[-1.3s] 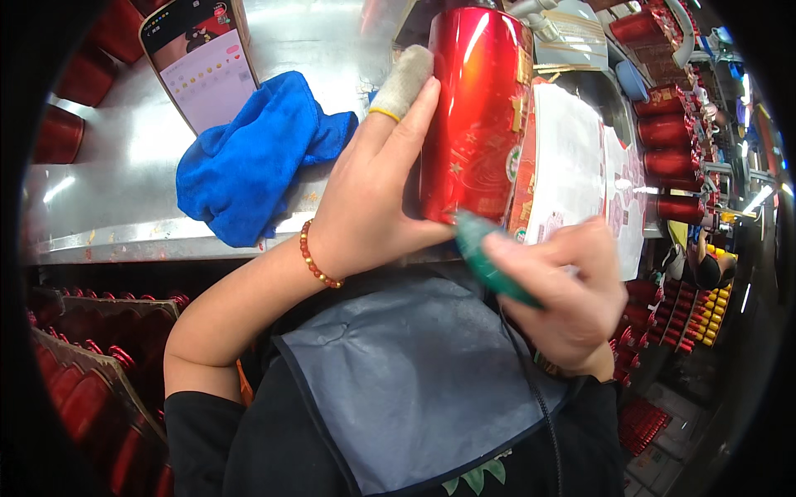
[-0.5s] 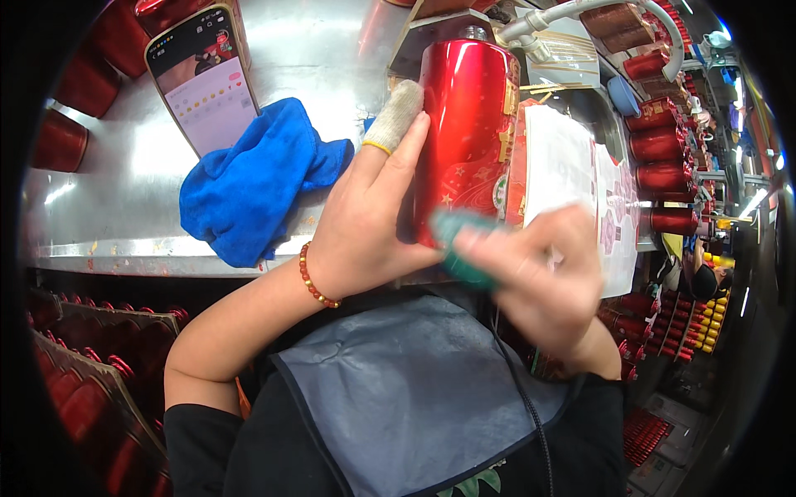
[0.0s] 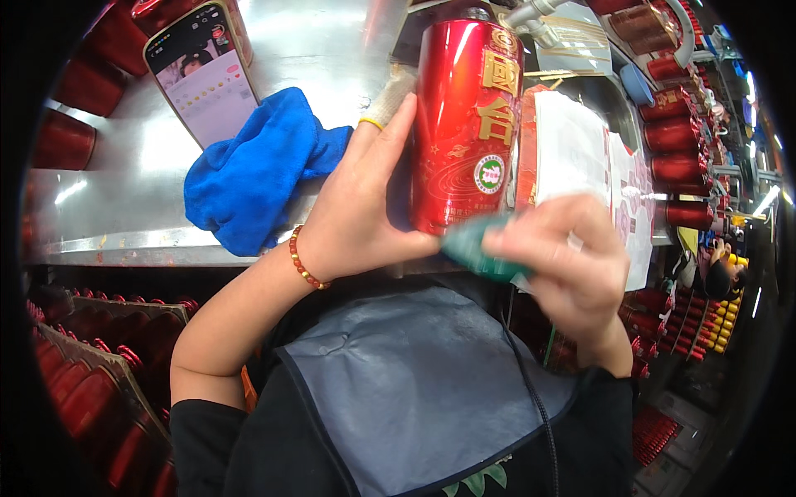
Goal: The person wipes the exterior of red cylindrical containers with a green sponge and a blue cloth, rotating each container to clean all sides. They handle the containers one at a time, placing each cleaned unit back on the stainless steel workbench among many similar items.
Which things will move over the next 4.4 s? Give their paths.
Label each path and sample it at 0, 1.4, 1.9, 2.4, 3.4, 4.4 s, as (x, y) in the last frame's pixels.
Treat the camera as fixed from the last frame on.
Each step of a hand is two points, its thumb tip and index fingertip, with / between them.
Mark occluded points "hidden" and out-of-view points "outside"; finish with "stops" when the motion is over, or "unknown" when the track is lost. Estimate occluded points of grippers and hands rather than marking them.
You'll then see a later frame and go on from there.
green scraper: (483, 248) (465, 251) (593, 128) (572, 147) (541, 86) (537, 75)
left hand: (432, 229)/(415, 97) (420, 229)/(413, 91) (455, 153)/(393, 75) (478, 120)/(448, 67) (469, 156)/(406, 51) (491, 166)/(411, 30)
right hand: (519, 250)/(497, 235) (507, 242)/(491, 214) (591, 144)/(600, 103) (569, 162)/(574, 129) (544, 107)/(537, 63) (542, 90)/(538, 59)

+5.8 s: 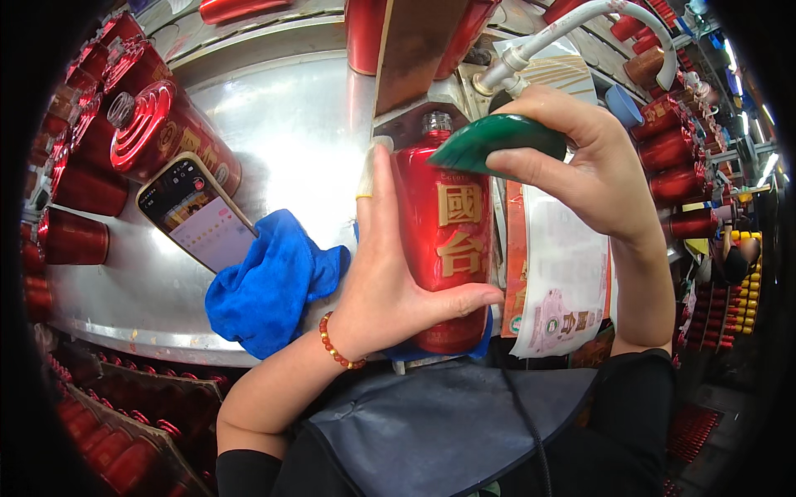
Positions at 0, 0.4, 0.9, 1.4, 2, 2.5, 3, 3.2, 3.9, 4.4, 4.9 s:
green scraper: (495, 143) (484, 213) (473, 217) (481, 240) (454, 339) (528, 218) (498, 217) (423, 385) (621, 275) (612, 273) (604, 260)
crumpled blue cloth: (267, 283) (267, 283) (267, 283) (267, 283) (267, 283) (267, 283) (267, 283) (280, 277) (526, 267) (445, 179) (429, 239)
left hand: (490, 305)/(376, 145) (485, 310)/(373, 152) (473, 342)/(404, 219) (469, 344)/(401, 222) (456, 338)/(391, 219) (452, 343)/(384, 219) (313, 326)/(291, 277) (299, 326)/(279, 276) (470, 347)/(515, 310) (504, 235)/(525, 188) (508, 271)/(526, 237)
right hand: (500, 166)/(494, 135) (514, 213)/(486, 187) (502, 245)/(474, 214) (515, 242)/(498, 217) (475, 360)/(451, 357) (522, 222)/(519, 207) (515, 223)/(508, 200) (455, 377)/(452, 377) (590, 284)/(599, 263) (615, 277)/(621, 249) (612, 253)/(608, 234)

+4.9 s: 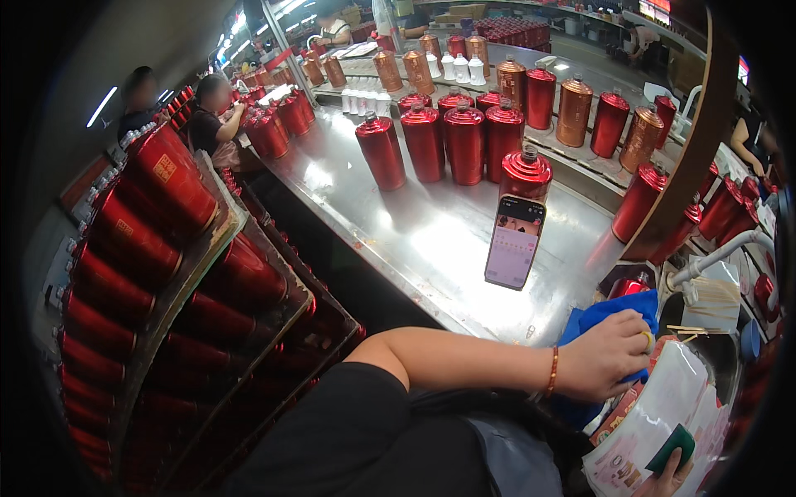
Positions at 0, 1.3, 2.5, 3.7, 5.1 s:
red bottle with gold lettering: (628, 286) (628, 286) (614, 336) stops
green scraper: (672, 449) (640, 439) (634, 353) (673, 302) (625, 383)
crumpled blue cloth: (609, 329) (502, 294) (494, 295) stops
left hand: (628, 382)/(650, 359) (528, 326)/(538, 280) (571, 401)/(597, 309) (567, 405)/(591, 317) (557, 398)/(590, 315)
right hand: (681, 443)/(686, 431) (632, 444)/(648, 432) (637, 377)/(640, 349) (670, 310)/(674, 292) (627, 393)/(634, 370)

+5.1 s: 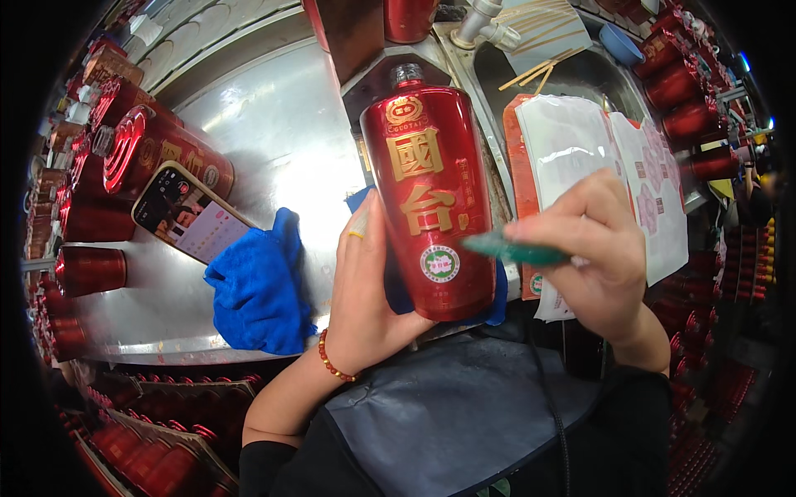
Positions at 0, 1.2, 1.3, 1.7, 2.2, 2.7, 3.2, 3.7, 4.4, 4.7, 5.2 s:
green scraper: (515, 250) (489, 354) (480, 301) (455, 379) (545, 230) (484, 236) (485, 170) (629, 94) (669, 206) (659, 204) (666, 213)
left hand: (443, 301)/(377, 193) (454, 293)/(389, 193) (455, 294)/(393, 196) (448, 291)/(381, 187) (447, 302)/(393, 185) (445, 304)/(392, 186) (447, 303)/(391, 188) (434, 318)/(358, 212) (402, 288)/(348, 210) (410, 290)/(353, 209) unknown
right hand: (530, 253)/(516, 227) (520, 358)/(491, 337) (514, 320)/(488, 292) (503, 371)/(472, 349) (529, 256)/(539, 213) (518, 253)/(498, 224) (508, 151)/(493, 115) (636, 89)/(634, 61) (668, 174)/(671, 186) (652, 175)/(664, 194) (657, 184)/(666, 203)

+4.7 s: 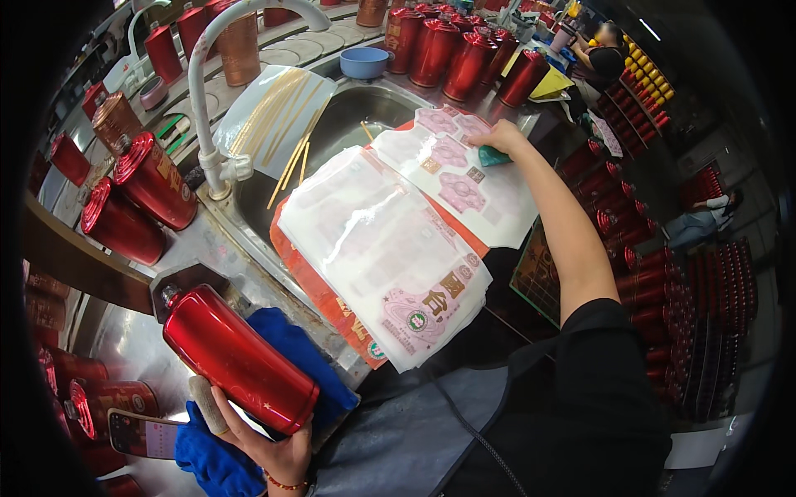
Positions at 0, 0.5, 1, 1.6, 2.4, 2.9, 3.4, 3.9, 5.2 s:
red bottle with gold lettering: (240, 358) (238, 357) (236, 356) (240, 354) (237, 353) (238, 350) (235, 343) (243, 354) (230, 348)
green scraper: (493, 157) (503, 159) (498, 174) (531, 180) (534, 170) (503, 137) (436, 197) (381, 392) (309, 367)
thin pink and gold decal: (470, 127) (475, 129) (477, 142) (493, 154) (502, 152) (447, 131) (354, 196) (267, 401) (218, 348)
right hand: (467, 141)/(492, 144) (475, 145)/(499, 150) (477, 164)/(506, 157) (505, 167)/(523, 172) (517, 152)/(525, 155) (463, 100)/(459, 100) (359, 157)/(358, 155) (313, 370)/(293, 375) (258, 385)/(217, 287)

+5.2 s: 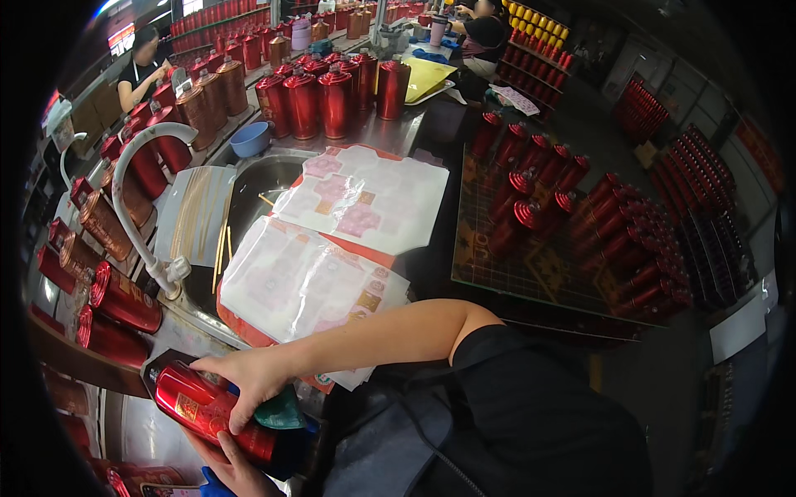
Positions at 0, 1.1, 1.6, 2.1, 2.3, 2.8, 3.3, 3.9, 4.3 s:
green scraper: (281, 410) (297, 387) (297, 389) (295, 390) (294, 390) (303, 388) stops
thin pink and gold decal: (206, 414) (227, 407) (232, 408) (232, 410) (231, 410) (228, 408) stops
left hand: (216, 435)/(186, 417) (226, 423)/(191, 402) (214, 421)/(192, 400) (193, 405)/(190, 391) (191, 400)/(192, 390) (206, 420)/(191, 399) (228, 432)/(201, 408) stops
right hand: (240, 433)/(192, 367) (240, 406)/(220, 372) (238, 405)/(222, 374) (232, 400)/(222, 373) (232, 400)/(222, 375) (238, 402)/(224, 372) (253, 420)/(224, 378) (258, 425)/(222, 377) (248, 414)/(224, 378)

